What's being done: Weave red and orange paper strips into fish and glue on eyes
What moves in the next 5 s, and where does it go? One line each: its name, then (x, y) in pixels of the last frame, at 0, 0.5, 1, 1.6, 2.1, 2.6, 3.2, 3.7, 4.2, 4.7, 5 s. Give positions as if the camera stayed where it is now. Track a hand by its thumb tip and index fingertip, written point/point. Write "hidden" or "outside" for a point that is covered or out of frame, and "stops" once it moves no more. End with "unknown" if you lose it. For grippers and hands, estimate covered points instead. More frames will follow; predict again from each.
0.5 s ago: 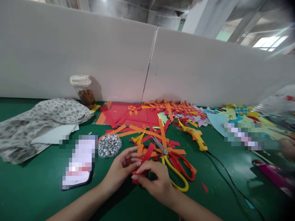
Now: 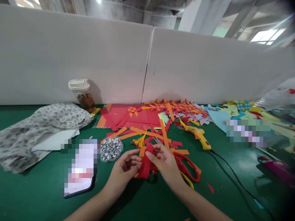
red paper strip: (147, 161) (146, 162) (144, 154) (144, 153) (145, 160) (139, 157) (145, 154) (144, 151) (143, 152) (145, 151) (146, 151)
left hand: (141, 164)/(139, 151) (147, 175)/(144, 156) (135, 156)/(131, 148) (134, 156)/(129, 152) (139, 163)/(137, 153) (140, 161)/(140, 170) (137, 158)/(138, 161) (133, 153)/(133, 153) (133, 153)/(134, 154) (134, 155)/(135, 158) (136, 157)/(135, 160)
right hand: (148, 153)/(151, 149) (149, 155)/(153, 143) (155, 146)/(158, 138) (155, 144)/(157, 139) (153, 151)/(155, 141) (157, 146)/(161, 139) (155, 149)/(160, 142) (156, 147)/(163, 143) (156, 147)/(163, 143) (157, 146)/(164, 143) (158, 145)/(165, 142)

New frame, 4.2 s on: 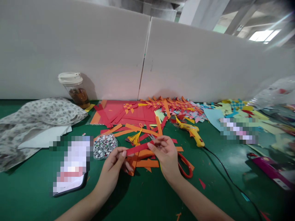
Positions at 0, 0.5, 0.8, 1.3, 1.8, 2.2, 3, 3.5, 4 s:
red paper strip: (137, 149) (139, 148) (141, 148) (142, 148) (142, 149) (141, 149) (141, 149) (135, 166) (142, 154)
left hand: (127, 151)/(128, 151) (128, 152)/(129, 155) (130, 154)/(129, 157) (131, 155)/(129, 158) (131, 155)/(129, 158) (131, 155)/(129, 159) (131, 156)/(126, 161) (136, 164)/(135, 162) (138, 165)/(137, 176)
right hand: (150, 144)/(158, 140) (151, 143)/(159, 140) (153, 143)/(160, 139) (151, 144)/(159, 138) (152, 143)/(159, 140) (152, 142)/(159, 142) (154, 141)/(161, 142) (141, 159)/(148, 154) (151, 142)/(158, 143)

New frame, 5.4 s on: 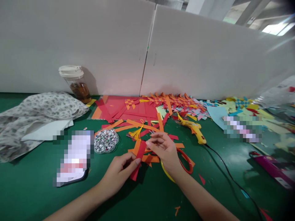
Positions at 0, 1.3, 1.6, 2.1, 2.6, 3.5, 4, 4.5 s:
red paper strip: (138, 160) (139, 159) (147, 147) (146, 147) (138, 166) (132, 156) (131, 156) (132, 158)
scissors with yellow and red handles: (177, 157) (177, 157) (177, 157) (177, 157) (177, 157) (177, 157) (177, 157) (167, 154)
left hand: (140, 159)/(137, 169) (140, 159)/(139, 169) (141, 160)/(140, 168) (139, 159)/(138, 167) (141, 162)/(138, 168) (127, 145)/(127, 148) stops
right hand: (148, 143)/(152, 137) (148, 143)/(154, 137) (156, 135)/(164, 134) (157, 136)/(165, 134) (142, 149)/(148, 146) (135, 162)/(140, 154) (137, 162)/(140, 159) (182, 171)/(179, 158)

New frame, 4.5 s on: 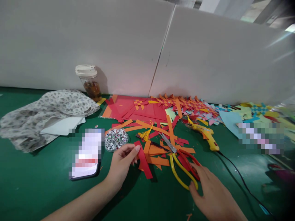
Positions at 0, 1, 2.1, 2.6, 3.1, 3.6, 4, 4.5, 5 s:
scissors with yellow and red handles: (178, 158) (204, 172) (165, 169) (166, 169) (157, 171) (156, 171) (156, 171) (156, 170) (171, 167)
left hand: (140, 146)/(139, 151) (140, 147)/(140, 153) (141, 147)/(141, 152) (140, 146)/(139, 150) (142, 149)/(142, 154) (142, 150)/(142, 155) (141, 150)/(141, 157) (143, 151)/(143, 158) (142, 149)/(141, 155)
right hand: (194, 178)/(189, 164) (183, 170)/(189, 170) (158, 172)/(165, 171) (158, 173)/(166, 170) (155, 179)/(160, 172) (153, 179)/(158, 173) (151, 177)/(158, 176) (151, 174)/(161, 177) (160, 169)/(167, 170)

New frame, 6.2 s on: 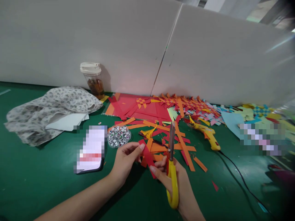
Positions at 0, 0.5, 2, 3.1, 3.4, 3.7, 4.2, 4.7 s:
red paper strip: (148, 158) (149, 157) (146, 152) (144, 143) (143, 147) (143, 146) stops
scissors with yellow and red handles: (171, 162) (175, 163) (199, 150) stops
red paper strip: hidden hidden hidden hidden (158, 132) (173, 121) (153, 145) (151, 139)
left hand: (144, 145)/(144, 149) (143, 143)/(142, 147) (151, 154)/(147, 152) (145, 148)/(144, 136) (144, 148)/(142, 135) (148, 152)/(151, 145) (150, 152)/(152, 153) (145, 146)/(147, 149)
right hand: (151, 165)/(160, 164) (154, 166)/(162, 164) (166, 154)/(167, 152) (161, 135)/(158, 139) (167, 129)/(165, 132) (173, 132)/(179, 134) (159, 155)/(164, 158) (186, 134)/(194, 137)

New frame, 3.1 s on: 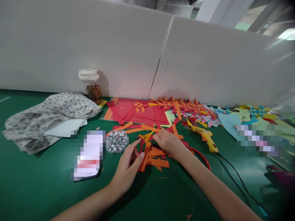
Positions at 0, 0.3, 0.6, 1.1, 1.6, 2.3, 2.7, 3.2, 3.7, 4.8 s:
red paper strip: hidden (156, 135) (169, 125) (150, 149) (148, 143) (151, 146) (153, 156) (155, 157) (149, 152) (157, 156)
left hand: (142, 153)/(141, 140) (141, 152)/(140, 140) (145, 156)/(148, 149) (147, 156)/(149, 157) (143, 150)/(144, 153) (146, 154)/(147, 157) (146, 154)/(149, 154) (152, 165)/(152, 166) (147, 157)/(144, 165) (150, 162)/(146, 164)
right hand: (159, 139)/(156, 142) (164, 132)/(162, 135) (169, 136)/(175, 138) (156, 159)/(161, 162) (182, 137)/(190, 140) (170, 142)/(171, 138) (149, 167)/(152, 169) (152, 160)/(159, 162) (181, 136)/(179, 138) (161, 151)/(160, 138)

